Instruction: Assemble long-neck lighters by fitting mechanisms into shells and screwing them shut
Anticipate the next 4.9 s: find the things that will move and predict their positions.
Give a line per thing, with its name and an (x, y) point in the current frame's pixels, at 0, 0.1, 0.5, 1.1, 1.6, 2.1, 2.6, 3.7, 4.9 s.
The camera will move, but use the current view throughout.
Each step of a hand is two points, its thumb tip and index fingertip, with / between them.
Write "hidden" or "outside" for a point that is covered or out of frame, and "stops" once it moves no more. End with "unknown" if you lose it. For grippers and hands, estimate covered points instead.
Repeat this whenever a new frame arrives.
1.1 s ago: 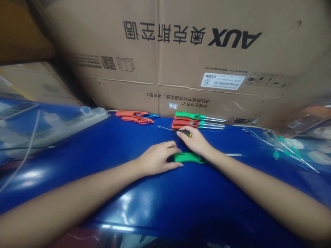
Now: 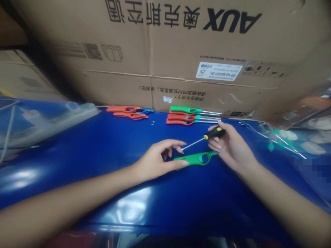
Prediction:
black and yellow screwdriver: (206, 137) (204, 139) (205, 140) (206, 141) (207, 142) (207, 142) (212, 149) (207, 147) (201, 151)
small silver screw: (182, 150) (180, 154) (182, 155) (183, 158) (183, 160) (182, 161) hidden hidden hidden
left hand: (187, 165)/(186, 146) (186, 162)/(186, 150) (184, 158)/(186, 158) (185, 161)/(187, 160) (185, 163)/(187, 162) (185, 164)/(187, 162) (182, 167)/(183, 167) (181, 170)/(191, 158) (184, 174)/(192, 163)
right hand: (216, 121)/(211, 130) (214, 123)/(209, 132) (214, 123)/(210, 132) (214, 124)/(211, 132) (214, 124)/(211, 133) (214, 124)/(211, 134) (215, 138)/(214, 134) (203, 155)/(220, 126) (200, 161)/(209, 133)

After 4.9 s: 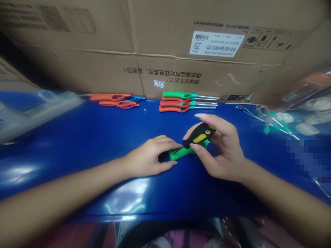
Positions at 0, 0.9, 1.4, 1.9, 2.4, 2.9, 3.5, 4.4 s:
green long-neck lighter: (190, 149) (214, 149) (212, 148) (207, 149) (212, 148) (210, 149) (209, 149) (206, 151)
black and yellow screwdriver: (193, 138) (216, 138) (214, 135) (213, 140) (211, 133) (217, 140) stops
left hand: (177, 162)/(185, 151) (195, 164)/(201, 150) (196, 162)/(201, 149) (196, 160)/(200, 153) (196, 160)/(204, 151) (196, 161)/(204, 151) (195, 160)/(203, 153) (195, 160)/(201, 154)
right hand: (192, 149)/(201, 117) (220, 131)/(205, 115) (219, 130)/(207, 114) (213, 148)/(202, 130) (217, 130)/(205, 117) (215, 134)/(205, 124) (218, 135)/(206, 120) (212, 141)/(205, 119)

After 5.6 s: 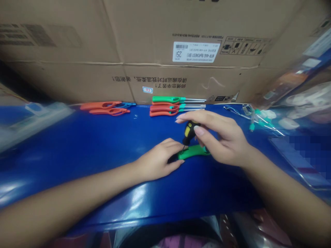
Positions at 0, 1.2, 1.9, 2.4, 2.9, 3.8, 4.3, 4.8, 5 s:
green long-neck lighter: (200, 150) (198, 151) (175, 108) (174, 104) stops
black and yellow screwdriver: (188, 135) (198, 131) (225, 118) (221, 120) (220, 120) (228, 117) (227, 117) (238, 118) (238, 118)
red lighter shell half: (101, 105) (101, 105) (101, 105) (101, 105) (101, 105) (106, 104) (103, 105) (116, 106) (161, 142)
left hand: (185, 162)/(192, 152) (181, 160)/(188, 151) (159, 114)/(160, 110) (159, 107)/(159, 103) (163, 107)/(162, 103) (112, 109)/(109, 108) (108, 107)/(106, 108) (134, 110)/(132, 113) (169, 146)/(167, 146)
right hand: (196, 131)/(180, 123) (188, 134)/(191, 119) (223, 122)/(220, 119) (222, 126)/(217, 122) (218, 124)/(216, 121) (226, 123)/(226, 119) (221, 120)/(221, 116) (201, 125)/(195, 117) (183, 152)/(175, 142)

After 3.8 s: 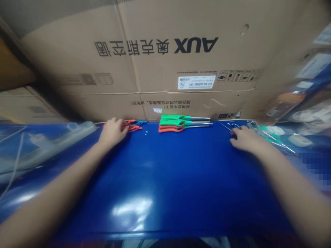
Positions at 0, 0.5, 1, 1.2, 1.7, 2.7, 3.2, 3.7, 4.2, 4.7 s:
red lighter shell half: (124, 123) (122, 124) (134, 126) (168, 156) (184, 159) (187, 173) (183, 169) (184, 170) (186, 168) (186, 167)
left hand: (128, 127)/(126, 126) (125, 125)/(124, 126) (147, 129)/(145, 130) (176, 160)/(174, 160) (175, 162)/(176, 149) (174, 159)/(176, 151) (170, 163)/(178, 159) (171, 166)/(181, 162) (171, 164)/(181, 162) (175, 172)/(182, 163)
right hand: (231, 139)/(231, 134) (225, 136)/(226, 132) (204, 141)/(198, 134) (188, 167)/(181, 156) (194, 167)/(198, 163) (197, 168)/(209, 167) (195, 162)/(193, 160) (194, 163)/(189, 161) (195, 157)/(192, 155) (248, 132)/(250, 128)

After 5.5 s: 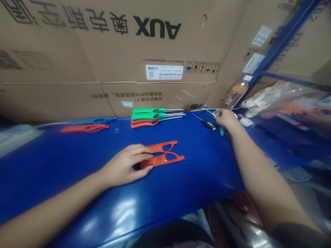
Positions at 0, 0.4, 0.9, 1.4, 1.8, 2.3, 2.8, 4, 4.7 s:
red lighter shell half: (162, 160) (162, 160) (162, 160) (162, 160) (162, 160) (162, 160) (162, 160) (162, 160) (153, 161)
lighter mechanism with wires and metal neck: (217, 115) (219, 103) (185, 121) (167, 133) (168, 147) (165, 148) (161, 143) (161, 155) (164, 158)
left hand: (150, 166)/(155, 159) (149, 166)/(155, 160) (150, 167)/(153, 162) (146, 161)/(145, 145) (149, 161)/(153, 157) (152, 162)/(153, 154) (148, 160)/(153, 149) (147, 154)/(151, 148) (144, 162)/(151, 157)
right hand: (215, 118)/(215, 116) (218, 108)/(215, 102) (182, 124)/(183, 125) (169, 137)/(168, 142) (166, 152)/(174, 154) (167, 150)/(173, 153) (169, 146)/(168, 145) (170, 158)/(167, 158) (172, 162)/(171, 162)

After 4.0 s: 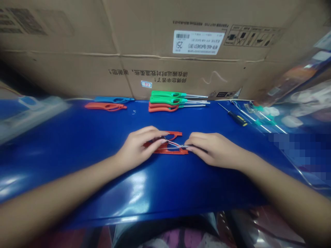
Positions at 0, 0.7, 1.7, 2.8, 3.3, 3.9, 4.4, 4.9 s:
lighter mechanism with wires and metal neck: (186, 147) (189, 151) (189, 153) stops
left hand: (164, 142)/(170, 136) (161, 149)/(168, 145) (165, 148)/(169, 146) (167, 149)/(170, 147) stops
right hand: (189, 150)/(185, 149) (191, 154)/(189, 154) (192, 153)/(190, 157) (185, 158)/(180, 154) (184, 161)/(181, 161) (182, 161)/(179, 155) stops

